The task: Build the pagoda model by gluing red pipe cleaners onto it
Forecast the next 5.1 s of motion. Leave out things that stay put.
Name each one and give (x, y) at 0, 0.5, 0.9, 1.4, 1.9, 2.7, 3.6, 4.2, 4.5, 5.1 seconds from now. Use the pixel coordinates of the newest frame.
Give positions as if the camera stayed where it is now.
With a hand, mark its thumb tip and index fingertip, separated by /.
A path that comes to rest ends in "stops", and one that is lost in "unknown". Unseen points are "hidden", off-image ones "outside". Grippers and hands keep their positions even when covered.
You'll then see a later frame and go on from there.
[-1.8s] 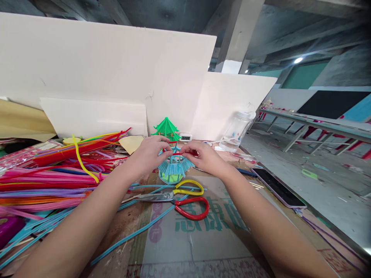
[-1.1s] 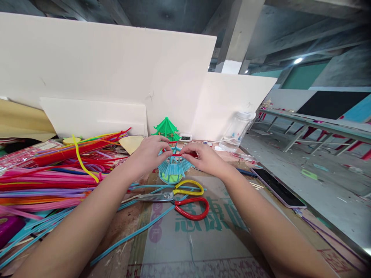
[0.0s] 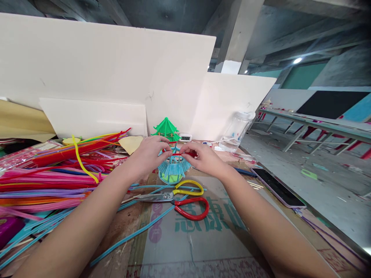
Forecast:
left hand: (173, 151)/(172, 153) (173, 152)/(172, 153) (172, 152)/(171, 153) (172, 151)/(171, 153) (172, 152)/(171, 153) (175, 149)/(178, 145) (170, 151)/(171, 153) (170, 153)/(170, 154) (174, 153)/(179, 148) (171, 151)/(172, 154)

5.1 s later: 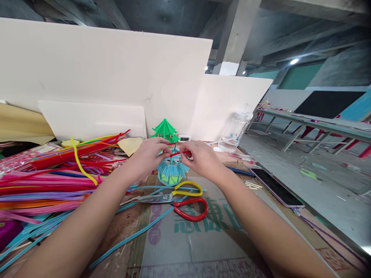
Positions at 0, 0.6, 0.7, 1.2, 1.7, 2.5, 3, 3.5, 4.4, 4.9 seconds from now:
long red pipe cleaner: (186, 154) (192, 148) (191, 149) (192, 149) (194, 149) (194, 145) (173, 130) (190, 130) (179, 107) (193, 146)
scissors with red and yellow handles: (171, 199) (171, 199) (171, 199) (171, 199) (171, 199) (171, 199) (171, 199) (179, 189) (190, 174) (188, 160)
left hand: (169, 152)/(171, 156) (173, 148)/(184, 146) (171, 149)/(185, 146) (176, 151)/(187, 145) (178, 150)/(187, 149) (179, 141)/(176, 144) (166, 131)/(166, 136) (164, 131)/(163, 135) (143, 112)/(143, 119) (169, 140)/(168, 144)
right hand: (183, 153)/(181, 154) (189, 150)/(187, 149) (189, 149)/(187, 149) (190, 148)/(188, 149) (188, 147)/(189, 148) (208, 138)/(208, 142) (170, 120)/(170, 125) unknown

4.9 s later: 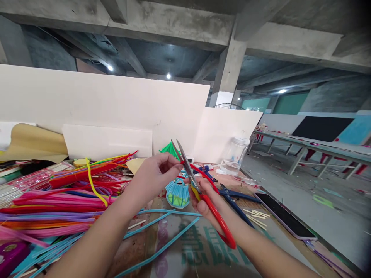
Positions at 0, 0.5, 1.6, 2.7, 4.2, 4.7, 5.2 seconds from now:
long red pipe cleaner: (198, 170) (202, 176) (176, 196) stops
short red pipe cleaner piece: hidden hidden (169, 155) (175, 171) (171, 173) stops
scissors with red and yellow handles: (194, 184) (195, 187) (169, 221) stops
left hand: (180, 166)/(179, 169) (180, 174)/(183, 177) (170, 158)/(166, 161) (176, 172)/(177, 171) (173, 173)/(173, 175) stops
right hand: (197, 202)/(187, 181) (198, 211)/(189, 185) (177, 238)/(169, 212) (206, 176)/(209, 172) (199, 181)/(198, 186) (200, 180)/(204, 189) (200, 181)/(208, 189)

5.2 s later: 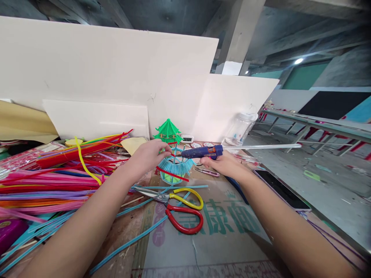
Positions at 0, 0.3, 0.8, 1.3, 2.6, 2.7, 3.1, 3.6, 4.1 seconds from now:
dark blue hot glue gun: (203, 153) (203, 153) (203, 152) (202, 152) (210, 150) stops
right hand: (200, 159)/(208, 167) (200, 159)/(203, 163) (199, 159)/(200, 160) (199, 159)/(202, 163) (206, 155)/(205, 158) (206, 155)/(203, 154) (206, 156)/(202, 153) (206, 156)/(201, 151) (206, 157)/(203, 156)

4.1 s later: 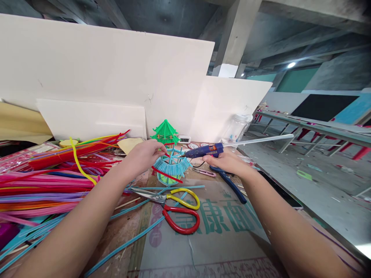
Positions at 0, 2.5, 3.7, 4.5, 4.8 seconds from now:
short red pipe cleaner piece: (166, 154) (172, 147) (170, 151) (170, 155) (170, 155)
left hand: (162, 151)/(165, 154) (171, 148)/(172, 151) (166, 148)/(169, 148) (167, 152)/(167, 154) (167, 152)/(167, 154)
right hand: (203, 157)/(200, 156) (217, 210)/(205, 213) (177, 153)/(176, 153) (176, 154)/(175, 157) (175, 155)/(175, 157)

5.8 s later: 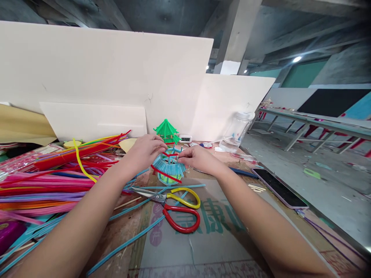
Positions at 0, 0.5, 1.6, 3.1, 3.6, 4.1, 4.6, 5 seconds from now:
left hand: (165, 148)/(168, 151) (176, 154)/(175, 152) (174, 153)/(173, 153) (165, 152)/(166, 154) (166, 152)/(166, 154) (164, 151)/(166, 153) (162, 156)/(168, 154) (164, 157)/(168, 155)
right hand: (178, 160)/(177, 165) (176, 162)/(176, 166) (176, 162)/(176, 166) (174, 156)/(171, 156) (173, 156)/(169, 157) (177, 150)/(174, 151) (171, 163)/(169, 156) (170, 160)/(170, 156)

